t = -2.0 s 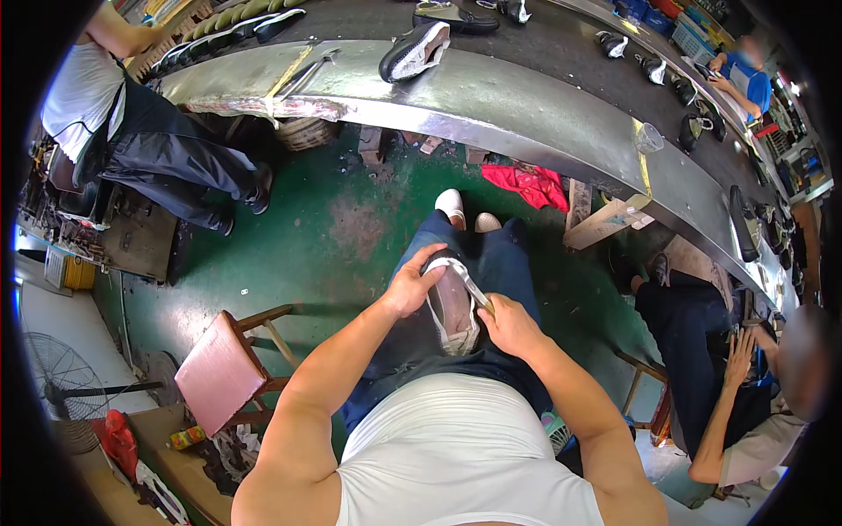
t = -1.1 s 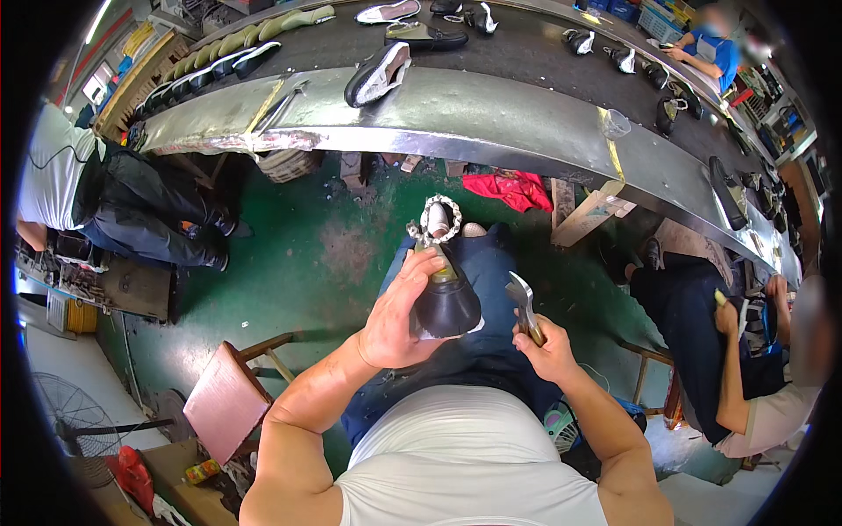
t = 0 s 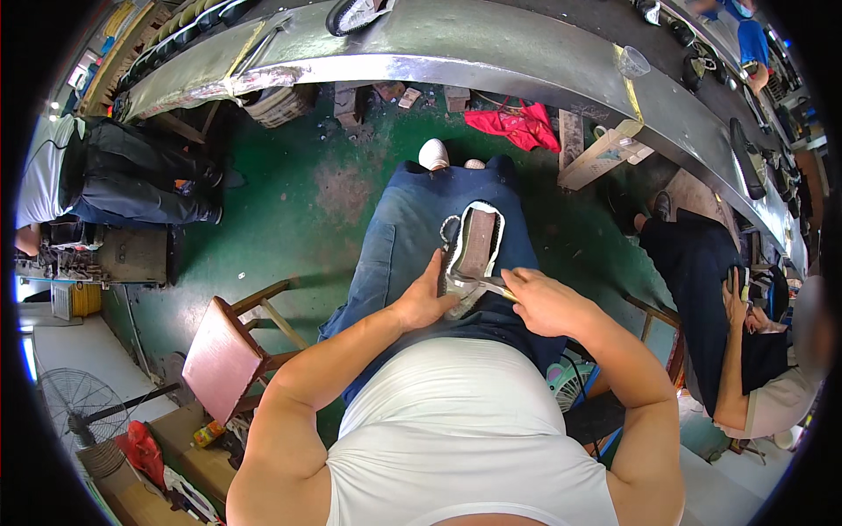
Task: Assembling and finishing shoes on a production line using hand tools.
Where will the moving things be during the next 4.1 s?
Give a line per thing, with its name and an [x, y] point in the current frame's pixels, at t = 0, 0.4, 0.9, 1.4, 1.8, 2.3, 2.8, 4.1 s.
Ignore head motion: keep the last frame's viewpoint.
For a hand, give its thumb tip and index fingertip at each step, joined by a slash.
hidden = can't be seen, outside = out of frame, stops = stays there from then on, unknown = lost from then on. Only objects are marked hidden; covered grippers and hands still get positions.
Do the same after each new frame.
metal lasting pliers: [491, 287] [478, 287] [497, 254] [510, 217] [498, 242] [524, 267] [524, 270] [494, 255]
black and olive shoe: [471, 259] [464, 256] [477, 246] [475, 243] [461, 254] [466, 232] [463, 254] [471, 251]
left hand: [454, 302]/[441, 249] [431, 248]/[440, 250] [453, 255]/[449, 236] [467, 267]/[475, 236] [454, 278]/[431, 252] [444, 277]/[434, 220] [465, 254]/[461, 232] [460, 256]/[448, 231]
right hand: [518, 303]/[509, 279] [496, 306]/[500, 299] [520, 276]/[516, 248] [517, 251]/[524, 256] [505, 259]/[520, 267] [525, 281]/[521, 294] [530, 300]/[528, 293] [512, 270]/[516, 256]

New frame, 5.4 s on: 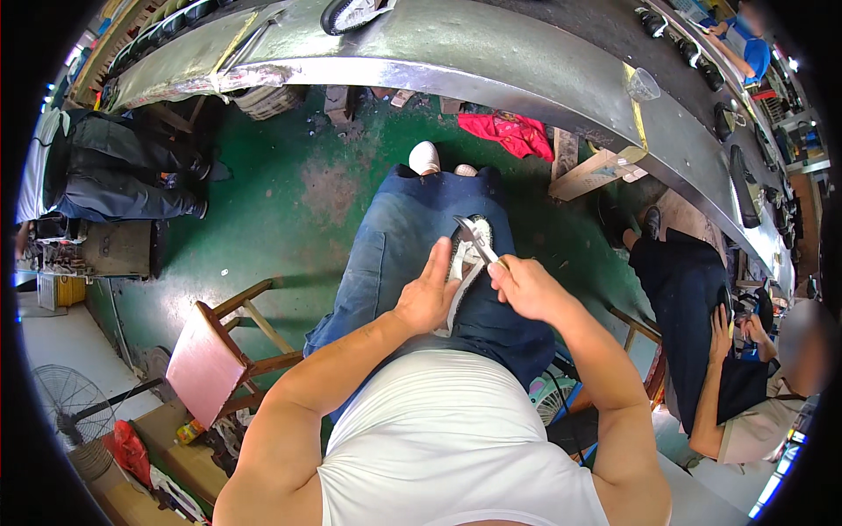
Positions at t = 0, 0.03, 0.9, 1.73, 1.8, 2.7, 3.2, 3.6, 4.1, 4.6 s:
metal lasting pliers: [483, 247] [482, 248] [585, 81] [582, 84] [584, 84] [527, 209] [468, 283] [486, 281] [449, 254] [450, 274]
black and olive shoe: [463, 270] [466, 269] [504, 45] [595, 12] stops
black and olive shoe: [355, 13] [355, 13] [355, 13] [355, 13] [355, 13] [426, 275] stops
left hand: [457, 282]/[453, 245] [457, 280]/[447, 239] [470, 67]/[458, 40] outside outside [424, 252]/[415, 209] [430, 248]/[432, 211] [427, 238]/[432, 213] [418, 232]/[418, 205] [420, 240]/[420, 212]
right hand: [492, 269]/[500, 279] [490, 272]/[498, 277] [595, 99]/[611, 88] [587, 99]/[604, 89] [586, 99]/[604, 89] [522, 239]/[523, 241] [469, 306]/[462, 307] [485, 307]/[477, 304] [450, 274]/[456, 274] [468, 301]/[474, 294]

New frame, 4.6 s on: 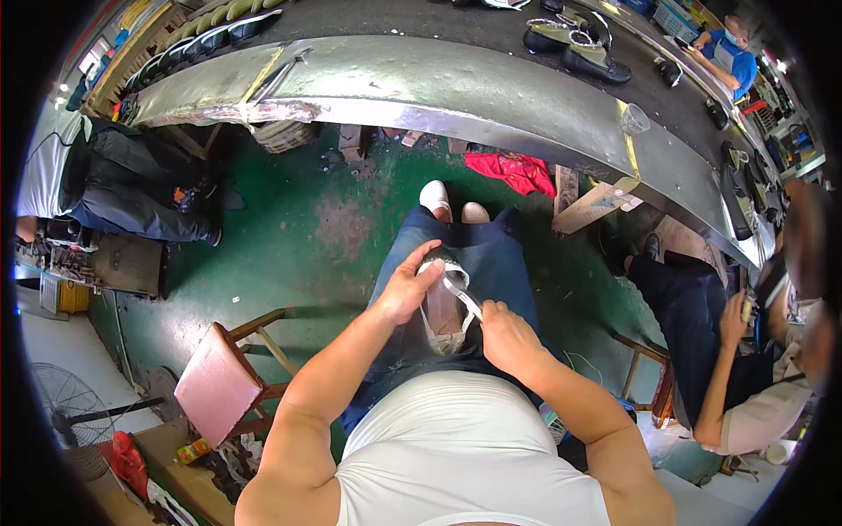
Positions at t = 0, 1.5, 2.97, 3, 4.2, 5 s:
metal lasting pliers: [467, 300] [525, 274] [503, 328] [503, 330] [482, 322] [504, 287]
black and olive shoe: [445, 301] [461, 301] [479, 303] [480, 304] [477, 297] [483, 293]
left hand: [441, 269]/[441, 245] [466, 297]/[449, 249] [461, 319]/[476, 290] [462, 324]/[475, 291] [443, 284]/[452, 289] [470, 324]/[479, 293]
right hand: [483, 324]/[489, 318] [517, 301]/[516, 295] [513, 349]/[518, 338] [514, 349]/[517, 336] [494, 345]/[500, 336] [506, 299]/[518, 302]

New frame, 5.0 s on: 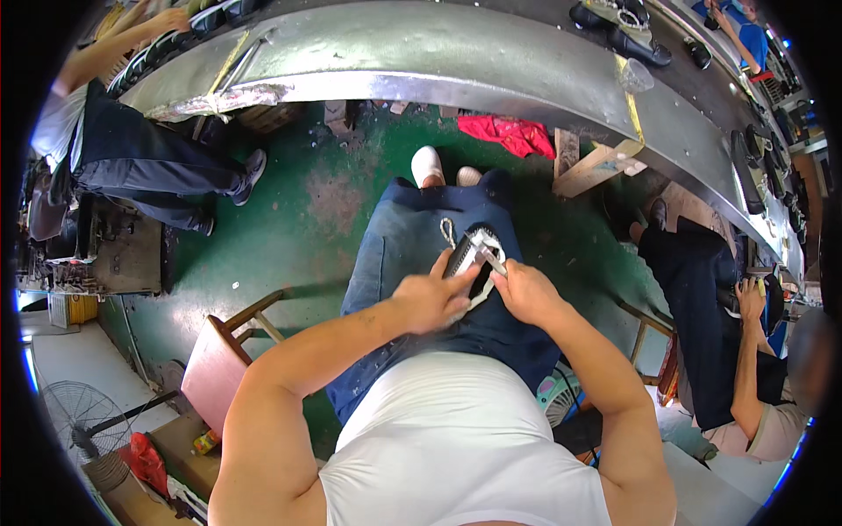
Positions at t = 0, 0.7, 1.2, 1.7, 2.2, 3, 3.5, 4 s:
metal lasting pliers: [492, 260] [474, 307] [533, 288] [495, 296] [492, 285] [486, 270] [480, 284] [506, 290]
black and olive shoe: [472, 266] [466, 271] [454, 251] [460, 278] stops
left hand: [458, 301]/[466, 267] [449, 315]/[435, 266] [476, 220]/[455, 186] [446, 268]/[440, 268] [451, 267]/[443, 274] [437, 248]/[455, 252] [456, 251]/[459, 246] [474, 255]/[469, 253]
right hand: [495, 273]/[509, 275] [478, 319]/[493, 318] [528, 307]/[523, 309] [502, 323]/[499, 320] [501, 316]/[499, 314] [496, 291]/[510, 290] [478, 302]/[481, 308] [505, 304]/[498, 315]

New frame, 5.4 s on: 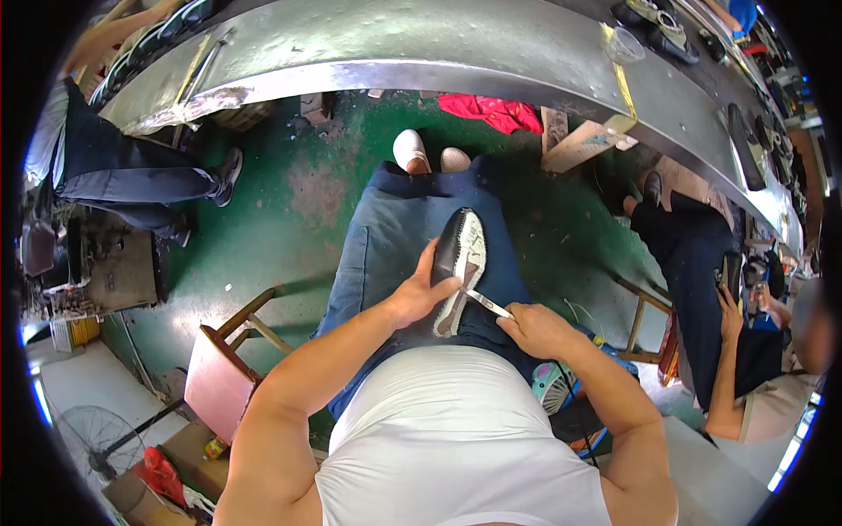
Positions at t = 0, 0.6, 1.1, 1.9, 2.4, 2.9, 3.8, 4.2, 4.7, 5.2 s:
metal lasting pliers: [488, 304] [481, 276] [461, 295] [519, 200] outside outside outside outside outside outside
black and olive shoe: [458, 271] [461, 265] [450, 267] [444, 267] [355, 124] outside outside stops
black shoe with white lining: hidden hidden hidden outside outside outside outside outside outside [300, 35]
black shoe with white lining: hidden hidden hidden outside outside outside outside outside outside [268, 9]
left hand: [463, 279]/[443, 241] [460, 277]/[431, 237] [447, 311]/[419, 257] [443, 233]/[434, 236] [344, 81]/[356, 83] outside outside outside outside [275, 69]/[255, 63]
right hand: [501, 323]/[513, 321] [489, 292]/[503, 294] [471, 306]/[489, 304] [527, 214]/[524, 230] [515, 12]/[533, 7] [506, 5]/[522, 1] [501, 10]/outside [497, 12]/outside [494, 12]/outside [485, 5]/outside

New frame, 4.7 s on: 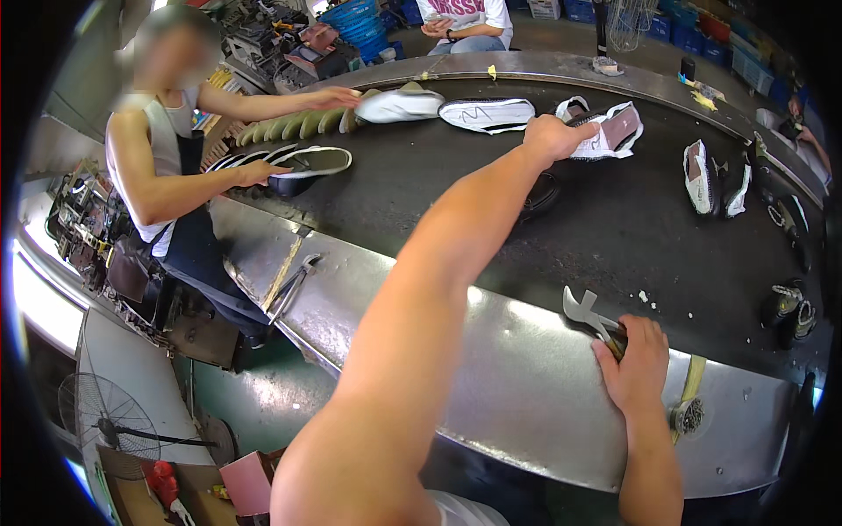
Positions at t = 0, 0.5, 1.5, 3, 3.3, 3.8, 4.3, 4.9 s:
metal lasting pliers: [596, 322] [589, 305] [479, 512] outside [469, 514] outside outside [492, 519]
black shoe with white lining: [603, 134] [387, 346] [433, 524] [437, 524] [437, 516] outside outside outside
black shoe with white lining: [570, 112] [354, 307] [331, 339] stops
left hand: [594, 130]/[558, 136] [358, 384]/[343, 351] [439, 510]/[452, 480] [444, 507]/[458, 483] [444, 497]/[458, 479] outside/[419, 498] outside [433, 473]/[455, 467]
right hand: [599, 347]/[622, 324] [594, 329]/[615, 309] outside/[477, 512] outside outside/[471, 523] outside outside outside/[475, 521]

